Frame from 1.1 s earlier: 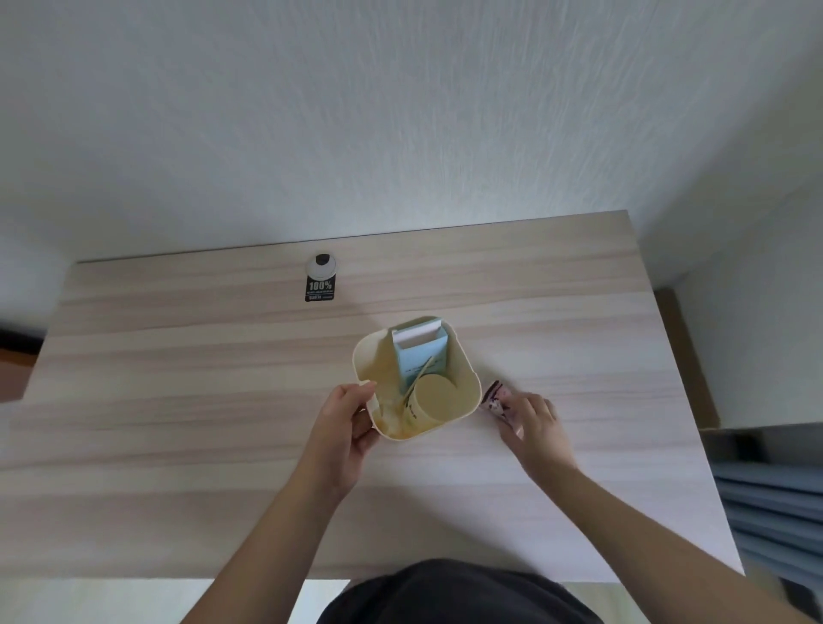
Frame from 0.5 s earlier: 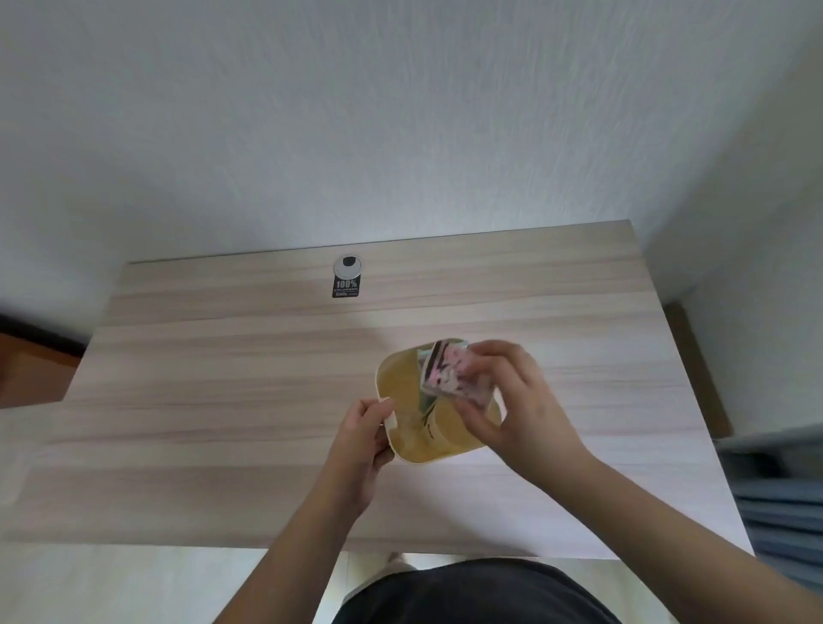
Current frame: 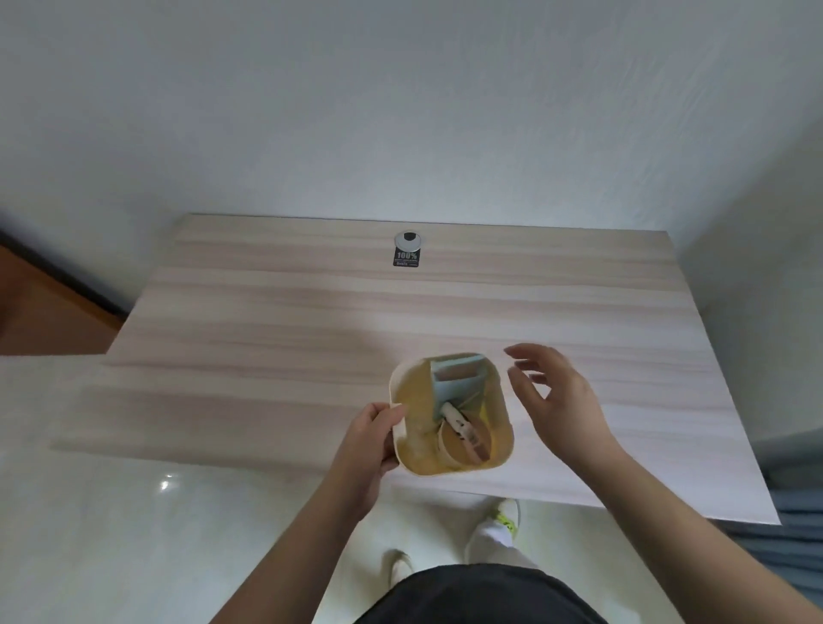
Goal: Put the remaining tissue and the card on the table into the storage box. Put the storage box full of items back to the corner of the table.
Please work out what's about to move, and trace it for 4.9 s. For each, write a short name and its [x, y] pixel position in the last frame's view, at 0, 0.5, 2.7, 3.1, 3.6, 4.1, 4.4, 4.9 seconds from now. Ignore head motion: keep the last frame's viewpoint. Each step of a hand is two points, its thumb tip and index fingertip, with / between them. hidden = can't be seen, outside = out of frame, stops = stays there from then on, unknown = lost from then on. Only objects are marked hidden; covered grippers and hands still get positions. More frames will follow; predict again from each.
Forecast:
cream plastic storage box: [451, 414] [405, 493] outside outside outside outside outside outside
pink tissue pack: [465, 432] [410, 525] outside outside outside outside outside outside
left hand: [403, 412]/[403, 422] [368, 448]/[386, 458] outside outside outside outside outside outside
right hand: [511, 371]/[506, 352] [453, 475]/[429, 424] [205, 576]/[145, 546] outside outside outside outside outside

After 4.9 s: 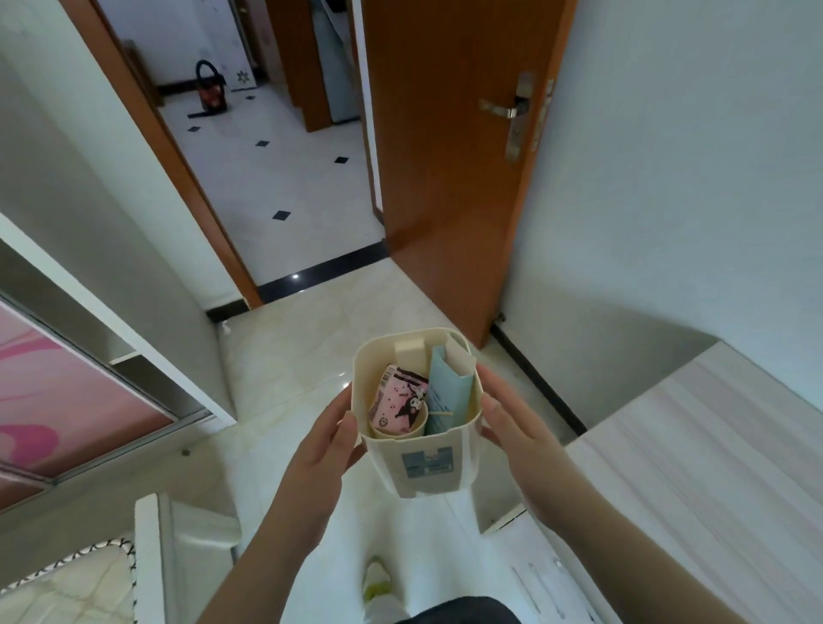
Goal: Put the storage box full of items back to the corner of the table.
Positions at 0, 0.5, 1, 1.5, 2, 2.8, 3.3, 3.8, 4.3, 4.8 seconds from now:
cream plastic storage box: [417, 409] [325, 319] [392, 268] [484, 221] [563, 208] [677, 261] [770, 324] [806, 349] [822, 347] [817, 349]
pink tissue pack: [397, 400] [308, 310] [378, 260] [473, 215] [552, 200] [669, 251] [757, 312] [792, 335] [807, 337] [803, 340]
left hand: [349, 413]/[360, 379] [266, 313]/[283, 293] [349, 254]/[360, 246] [449, 213]/[455, 204] [531, 202]/[543, 191] [653, 247]/[668, 254] [734, 308]/[755, 312] [774, 327]/[796, 335] [791, 327]/[813, 333] [791, 320]/[806, 326]
right hand: [480, 397]/[460, 365] [381, 310]/[366, 284] [439, 278]/[429, 252] [519, 230]/[520, 213] [594, 216]/[598, 208] [720, 269]/[716, 269] outside/[813, 338] outside outside outside

